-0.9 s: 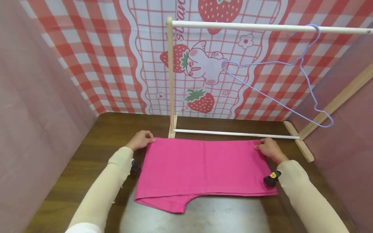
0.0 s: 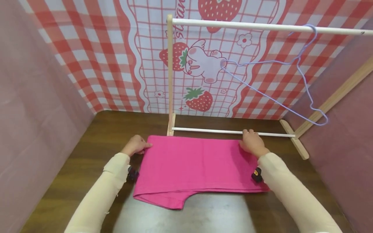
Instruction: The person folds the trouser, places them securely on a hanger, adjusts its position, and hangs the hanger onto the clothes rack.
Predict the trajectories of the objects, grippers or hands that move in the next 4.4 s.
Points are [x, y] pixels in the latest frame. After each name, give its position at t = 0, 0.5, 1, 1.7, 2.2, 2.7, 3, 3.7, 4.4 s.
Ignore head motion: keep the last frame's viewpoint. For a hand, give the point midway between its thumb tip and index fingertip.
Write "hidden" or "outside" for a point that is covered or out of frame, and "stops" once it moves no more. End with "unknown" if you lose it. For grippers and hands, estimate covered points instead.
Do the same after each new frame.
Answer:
left hand: [154, 147] [154, 150] [154, 151] [152, 153] [149, 171] [149, 170] [149, 169] [172, 172] [158, 188]
right hand: [245, 138] [167, 156] [196, 155] [230, 154] [159, 168] [211, 161] [241, 161] [246, 163] [246, 162]

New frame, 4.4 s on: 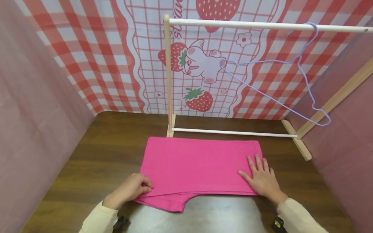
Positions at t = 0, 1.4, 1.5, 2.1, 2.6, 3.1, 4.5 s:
pink trousers: [202, 168] [203, 168] [203, 168] [202, 168] [201, 161] stops
left hand: [157, 189] [151, 156] [151, 155] [152, 154] [150, 145] [148, 158] [147, 157]
right hand: [246, 163] [262, 158] [261, 159] [261, 159] [258, 149] [259, 159] [261, 170]

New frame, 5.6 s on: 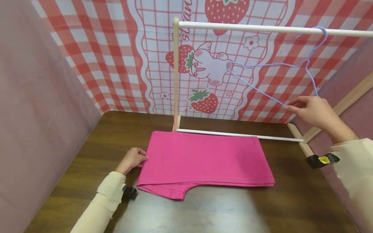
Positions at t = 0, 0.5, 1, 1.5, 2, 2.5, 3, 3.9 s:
lavender wire hanger: [294, 83] [294, 83] [294, 83] [295, 84] [294, 84] [289, 86] [284, 90] [279, 90]
right hand: [288, 107] [305, 80] [316, 65] [307, 63] [305, 66] [301, 66] [294, 69] [290, 68]

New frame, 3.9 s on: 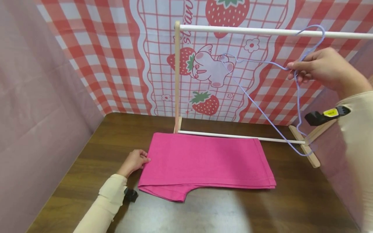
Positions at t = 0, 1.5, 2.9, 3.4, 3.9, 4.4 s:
lavender wire hanger: [280, 92] [231, 138] [203, 152] [192, 158] [188, 159] [188, 160]
right hand: [290, 70] [243, 121] [218, 140] [209, 145] [203, 148] [203, 148]

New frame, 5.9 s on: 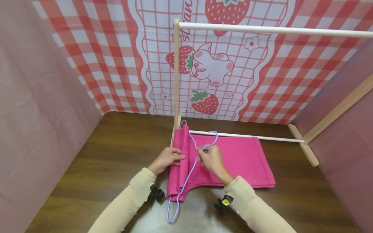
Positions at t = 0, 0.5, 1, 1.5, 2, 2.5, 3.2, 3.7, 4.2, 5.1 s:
lavender wire hanger: [186, 161] [185, 161] [184, 161] [185, 160] [185, 160] [186, 161] [186, 161] [182, 161] [178, 161] [173, 162]
left hand: [188, 156] [194, 156] [192, 148] [197, 158] [194, 177] [184, 185] [184, 168] [179, 152] [176, 146] [180, 139]
right hand: [200, 149] [199, 149] [198, 148] [198, 148] [199, 148] [200, 149] [197, 149] [191, 150] [183, 153] [177, 159]

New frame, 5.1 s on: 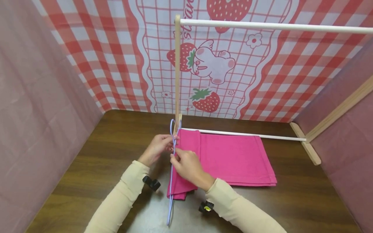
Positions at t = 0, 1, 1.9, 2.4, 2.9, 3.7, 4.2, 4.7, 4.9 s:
pink trousers: [217, 161] [217, 161] [217, 161] [219, 160] [219, 159] [224, 149] [229, 150] [235, 154] [236, 157]
lavender wire hanger: [174, 161] [168, 157] [164, 157] [166, 157] [173, 155] [180, 150] [186, 151] [190, 151] [192, 151]
left hand: [181, 137] [172, 133] [167, 134] [168, 134] [171, 131] [177, 131] [183, 132] [186, 131] [188, 131]
right hand: [178, 157] [191, 146] [197, 156] [189, 145] [182, 133] [222, 122] [235, 125] [255, 138] [259, 144]

